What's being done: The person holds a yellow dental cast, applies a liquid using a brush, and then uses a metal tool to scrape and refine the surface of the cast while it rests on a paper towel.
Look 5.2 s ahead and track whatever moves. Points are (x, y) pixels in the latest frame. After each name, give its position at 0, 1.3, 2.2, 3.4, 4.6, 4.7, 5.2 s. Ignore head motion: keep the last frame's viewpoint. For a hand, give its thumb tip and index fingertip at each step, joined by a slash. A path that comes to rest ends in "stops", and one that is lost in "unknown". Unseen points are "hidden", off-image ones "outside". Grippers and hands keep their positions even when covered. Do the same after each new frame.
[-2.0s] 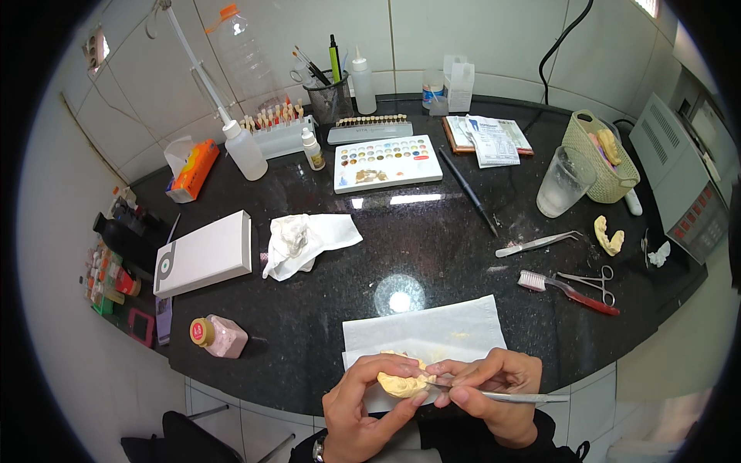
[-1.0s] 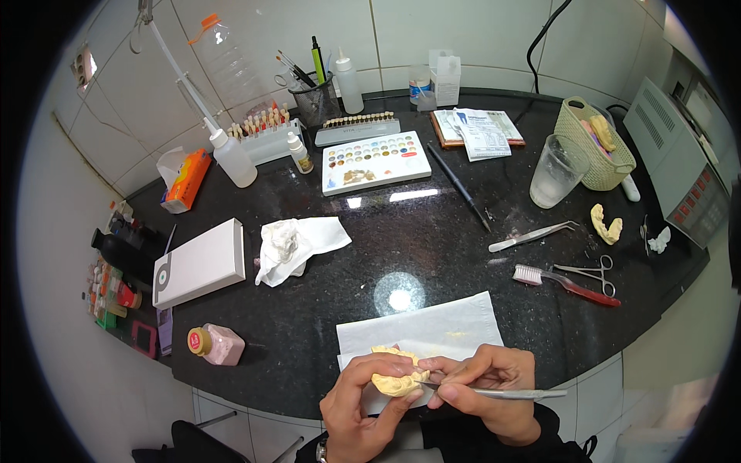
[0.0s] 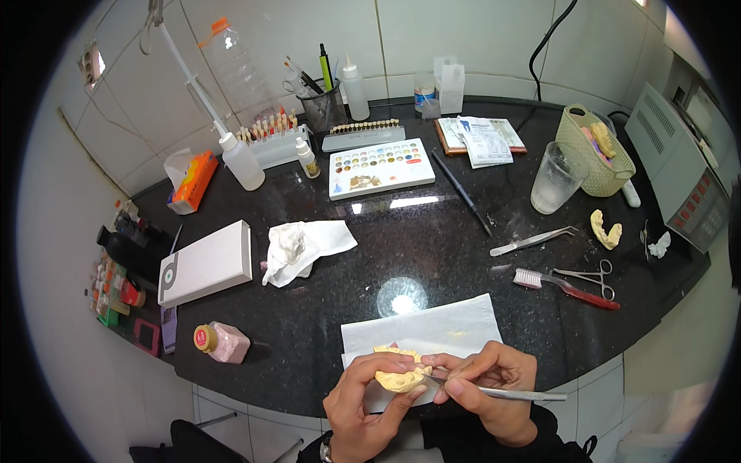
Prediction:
metal scalpel: (496, 391) hidden (499, 391) (495, 393) (495, 384) (494, 384) (511, 377)
left hand: (418, 385)/(398, 363) (420, 383)/(402, 364) (416, 386)/(399, 365) (421, 384)/(404, 363) (418, 382)/(401, 365) (420, 382)/(401, 367) (415, 376)/(386, 349)

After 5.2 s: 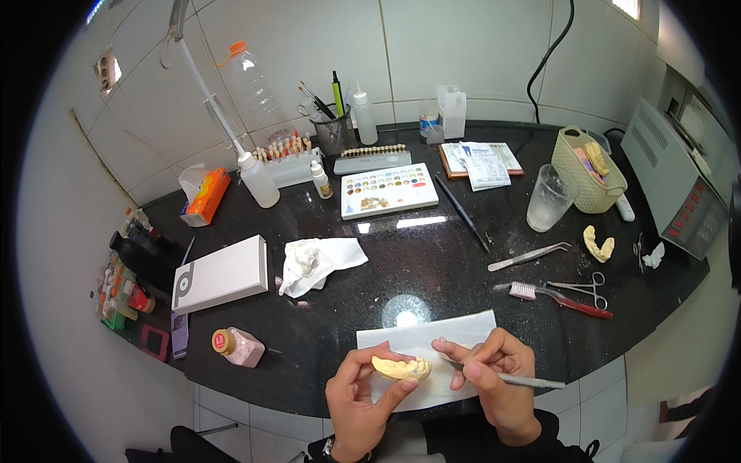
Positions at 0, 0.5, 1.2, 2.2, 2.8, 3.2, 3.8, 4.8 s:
yellow dental cast: (402, 368) (406, 373) (403, 372) (402, 364) (385, 370) (427, 384) (459, 371) (432, 371)
metal scalpel: (505, 376) (490, 385) (487, 380) (509, 373) (539, 372) (497, 393) (518, 385) (525, 380)
left hand: (417, 378)/(390, 354) (419, 385)/(400, 353) (415, 385)/(401, 355) (418, 376)/(396, 353) (400, 389)/(396, 385) (424, 401)/(416, 368) (470, 405)/(488, 382) (425, 387)/(413, 370)
right hand: (467, 362)/(475, 363) (450, 377)/(456, 378) (443, 375)/(452, 378) (475, 352)/(476, 348) (523, 348)/(488, 338) (454, 395)/(454, 366) (469, 379)/(475, 358) (490, 355)/(497, 335)

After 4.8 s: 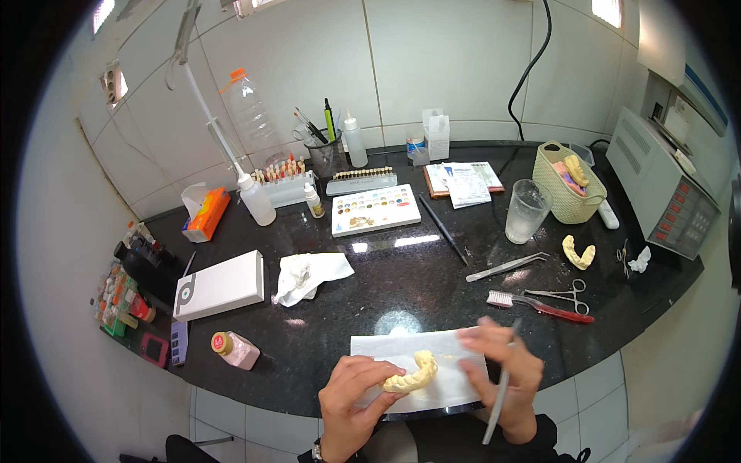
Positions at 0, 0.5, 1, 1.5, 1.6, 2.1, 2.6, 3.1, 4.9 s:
yellow dental cast: (415, 375) (400, 370) (395, 373) (399, 379) (401, 378) (394, 390) (373, 387) (380, 381) (395, 380)
metal scalpel: (502, 383) (547, 346) (524, 379) (528, 376) (540, 377) (529, 389) (546, 343) (578, 368) (467, 425)
red-handled toothbrush: (538, 306) (537, 312) (482, 351) (493, 349) (500, 350) (479, 371) (531, 310) (535, 297) (535, 297)
left hand: (408, 391)/(396, 374) (397, 386)/(383, 369) (399, 389)/(384, 373) (400, 394)/(383, 377) (401, 394)/(386, 377) (397, 409)/(388, 383) (351, 403)/(356, 381) (360, 400)/(365, 379) (398, 409)/(385, 386)
right hand: (469, 361)/(473, 340) (540, 319)/(545, 305) (480, 360)/(485, 345) (491, 361)/(490, 347) (496, 361)/(498, 346) (478, 373)/(484, 358) (530, 320)/(535, 306) (589, 349)/(568, 330) (427, 411)/(440, 403)

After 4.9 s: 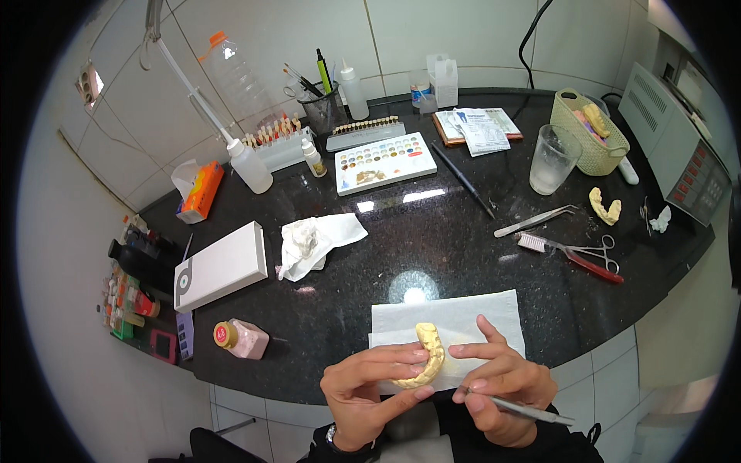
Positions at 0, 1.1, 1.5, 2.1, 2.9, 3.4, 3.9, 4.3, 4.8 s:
metal scalpel: (512, 406) (497, 421) (495, 420) (507, 410) (507, 386) (525, 372) (513, 369) (504, 387) (504, 385)
left hand: (430, 390)/(416, 366) (429, 386)/(416, 364) (425, 383)/(410, 361) (428, 386)/(411, 363) (427, 379)/(414, 357) (433, 374)/(417, 348) stops
right hand: (466, 393)/(481, 384) (446, 400)/(464, 391) (437, 397)/(446, 388) (450, 395)/(461, 386) (456, 375)/(469, 370) (479, 360)/(492, 344) (475, 363)/(484, 350) (464, 376)/(477, 365) (463, 375)/(473, 363)

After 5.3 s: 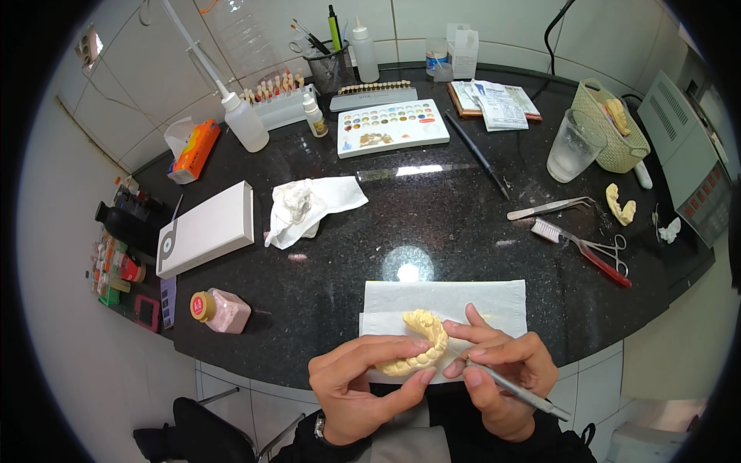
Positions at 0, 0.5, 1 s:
metal scalpel: (508, 385) (487, 414) (473, 414)
right hand: (466, 368)/(481, 356) (441, 384)/(454, 374) (437, 387)/(446, 378)

